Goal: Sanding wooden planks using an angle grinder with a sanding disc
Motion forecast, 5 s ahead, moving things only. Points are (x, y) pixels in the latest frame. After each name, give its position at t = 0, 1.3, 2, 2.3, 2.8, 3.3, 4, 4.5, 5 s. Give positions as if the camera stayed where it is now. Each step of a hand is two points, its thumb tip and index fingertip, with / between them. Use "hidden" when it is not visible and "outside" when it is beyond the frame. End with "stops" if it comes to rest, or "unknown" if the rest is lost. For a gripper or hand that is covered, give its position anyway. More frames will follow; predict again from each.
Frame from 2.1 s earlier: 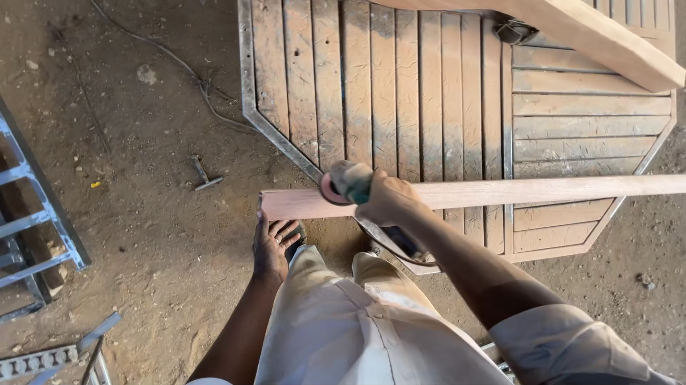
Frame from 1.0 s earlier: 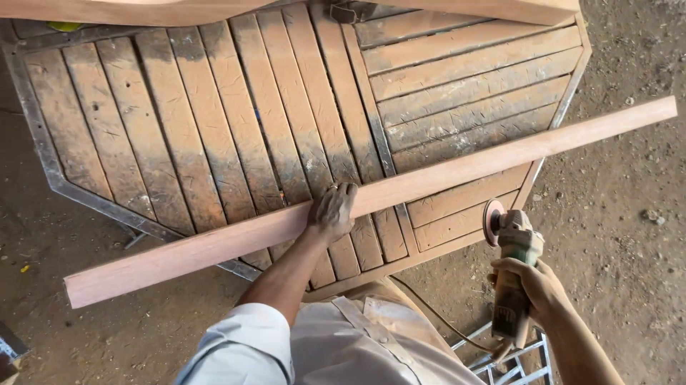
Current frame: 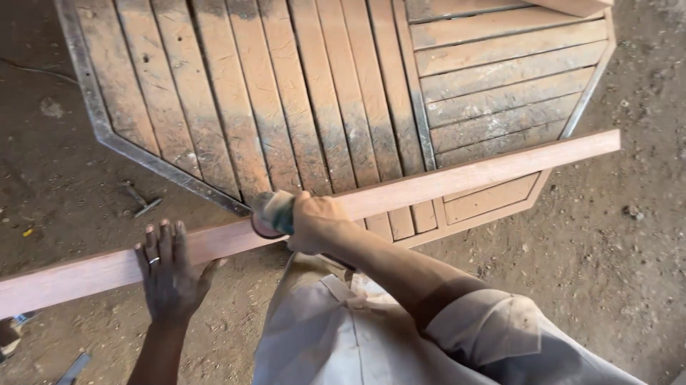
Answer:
long straight wooden plank: (241, 235) (393, 175) (374, 172) (355, 175) (370, 174) (392, 167) (340, 179) (304, 184) (304, 184)
green corded angle grinder with sanding disc: (292, 220) outside (667, 126) (488, 149) (445, 158) outside (652, 136) (490, 147) (203, 202)
left hand: (223, 261)/(179, 225) (420, 176)/(409, 151) (414, 175)/(383, 152) (374, 183)/(353, 169) (422, 192)/(391, 177) (431, 187)/(412, 159) (424, 193)/(415, 163) (333, 287)/(307, 270) (197, 363)/(162, 352)
right hand: (297, 242)/(303, 213) (683, 154)/outside (649, 139)/(657, 130) (495, 169)/(494, 150) (460, 175)/(455, 156) outside (626, 141)/(646, 147) (470, 162)/(492, 155) (187, 228)/(199, 204)

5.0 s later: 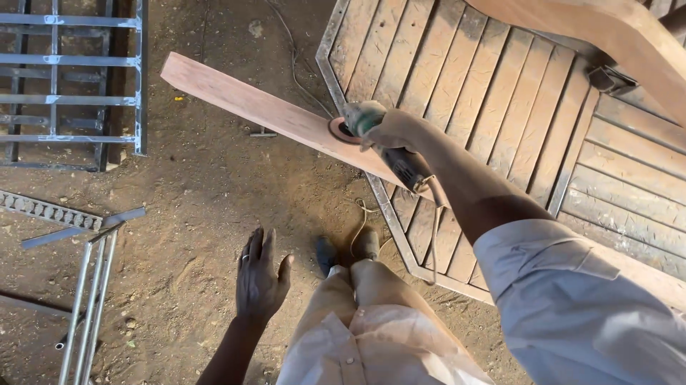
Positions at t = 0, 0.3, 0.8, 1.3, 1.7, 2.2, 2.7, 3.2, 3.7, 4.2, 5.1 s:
long straight wooden plank: (434, 189) (434, 189) (434, 189) (324, 160) (354, 166) (427, 174) (383, 160) (435, 159) (387, 157) (443, 192) (397, 186)
green corded angle grinder with sanding disc: (384, 139) (448, 162) (510, 187) (191, 37) (273, 61) (460, 183) (396, 129) (185, 22) (392, 116) (448, 216) (547, 252)
left hand: (289, 256)/(271, 230) (296, 224)/(277, 196) (206, 100)/(176, 82) (90, 35)/(139, 56) (155, 42)/(168, 45) (185, 25)/(197, 71) (128, 33)/(175, 58) (99, 46)/(158, 58) (125, 26)/(154, 51) (299, 132)/(317, 81) (264, 128)/(290, 96)
right hand: (363, 150)/(374, 140) (413, 171)/(438, 167) (479, 188)/(505, 198) (153, 46)/(182, 51) (235, 69)/(263, 66) (425, 187)/(448, 194) (370, 138)/(385, 138) (167, 32)/(194, 30) (370, 120)/(388, 125) (414, 214)/(442, 224) (519, 234)/(551, 256)

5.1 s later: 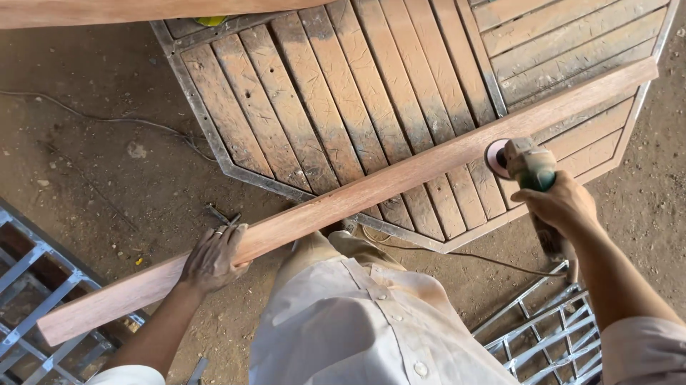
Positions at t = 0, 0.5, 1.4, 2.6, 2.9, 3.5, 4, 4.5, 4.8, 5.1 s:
long straight wooden plank: (375, 189) (355, 200) (363, 198) (422, 171) (444, 161) (430, 157) (424, 155) (422, 154) (420, 159) (416, 160)
green corded angle grinder with sanding disc: (541, 192) (408, 186) (573, 117) (554, 135) (670, 91) outside (679, 120) (608, 138) outside outside
left hand: (249, 265)/(243, 223) (214, 286)/(191, 242) (223, 279)/(206, 239) (408, 199)/(394, 168) (411, 199)/(401, 171) (397, 199)/(380, 164) (404, 198)/(389, 173) (401, 195)/(386, 166) (400, 198)/(388, 171) (398, 195)/(381, 159)
right hand: (511, 196)/(545, 188) (399, 209)/(413, 192) (556, 134)/(575, 123) (548, 156)/(558, 136) (657, 109)/(670, 94) outside (658, 129)/(668, 118) (608, 161)/(614, 137) (673, 117)/(682, 108) outside

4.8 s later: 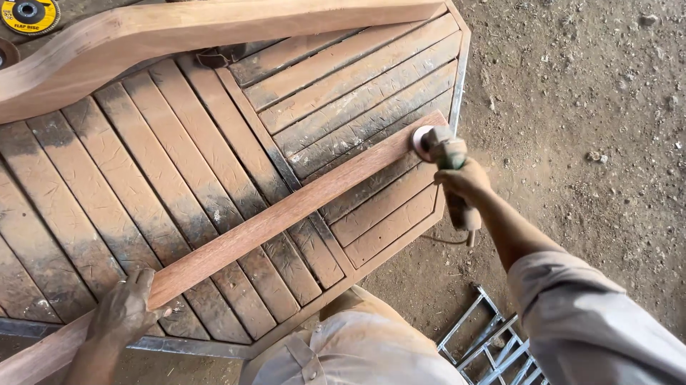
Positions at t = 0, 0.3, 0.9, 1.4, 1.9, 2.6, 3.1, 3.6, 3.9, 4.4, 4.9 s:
long straight wooden plank: (230, 246) (235, 245) (225, 249) (211, 256) (156, 294) (156, 294) (156, 294) (156, 294) (156, 294) (136, 304) (153, 289)
green corded angle grinder with sanding disc: (454, 173) (481, 167) (413, 182) (381, 206) (411, 188) (225, 306) (246, 310) (168, 336) (224, 306) outside outside
left hand: (171, 311)/(152, 282) (183, 302)/(151, 266) (262, 290)/(217, 262) (245, 302)/(218, 268) outside outside outside outside outside outside outside
right hand: (436, 183)/(445, 172) (461, 176)/(475, 163) (410, 208)/(421, 180) (378, 234)/(386, 206) (396, 210)/(411, 196) (217, 340)/(239, 299) (231, 335)/(247, 300) (164, 370)/(182, 333) (199, 318)/(232, 301) outside/(113, 381) outside

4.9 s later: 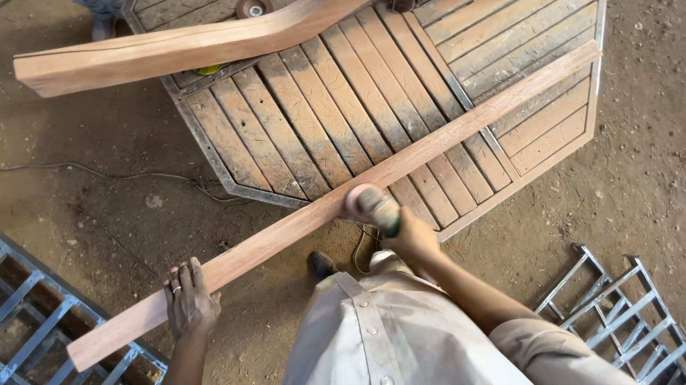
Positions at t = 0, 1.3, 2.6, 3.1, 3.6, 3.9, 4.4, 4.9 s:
long straight wooden plank: (359, 187) (382, 179) (467, 135) (447, 150) (442, 152) (436, 157) (430, 160) (429, 162)
green corded angle grinder with sanding disc: (386, 219) (563, 118) (369, 237) (445, 202) (390, 228) (425, 226) (388, 238) (300, 276)
left hand: (219, 296)/(190, 257) (222, 294)/(196, 270) (257, 280)/(255, 285) (262, 286)/(238, 255) (265, 283)/(244, 255) (245, 292)/(236, 259) (212, 268)/(237, 259) (193, 277)/(234, 260)
right hand: (384, 246)/(398, 222) (542, 127)/(557, 121) (373, 263)/(378, 229) (423, 215)/(439, 203) (378, 258)/(397, 231) (410, 246)/(430, 226) (381, 265)/(399, 238) (316, 298)/(312, 266)

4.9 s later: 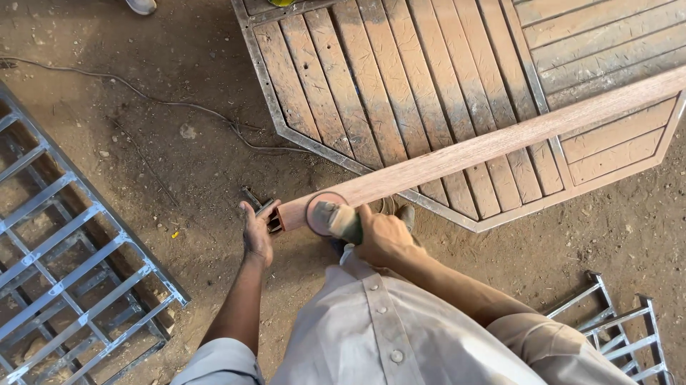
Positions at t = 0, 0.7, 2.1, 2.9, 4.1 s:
long straight wooden plank: (493, 145) (486, 147) (497, 139) (466, 151) (535, 122)
green corded angle grinder with sanding disc: (348, 226) (353, 235) (519, 195) (465, 195) (485, 191)
left hand: (239, 204)/(276, 200) (253, 205)/(276, 202) (268, 207)/(283, 213) (239, 218)/(275, 218) (307, 211)/(283, 213)
right hand: (361, 250)/(362, 218) (365, 258)/(364, 229) (495, 206)/(524, 193) (453, 215)/(473, 191) (474, 213)/(493, 192)

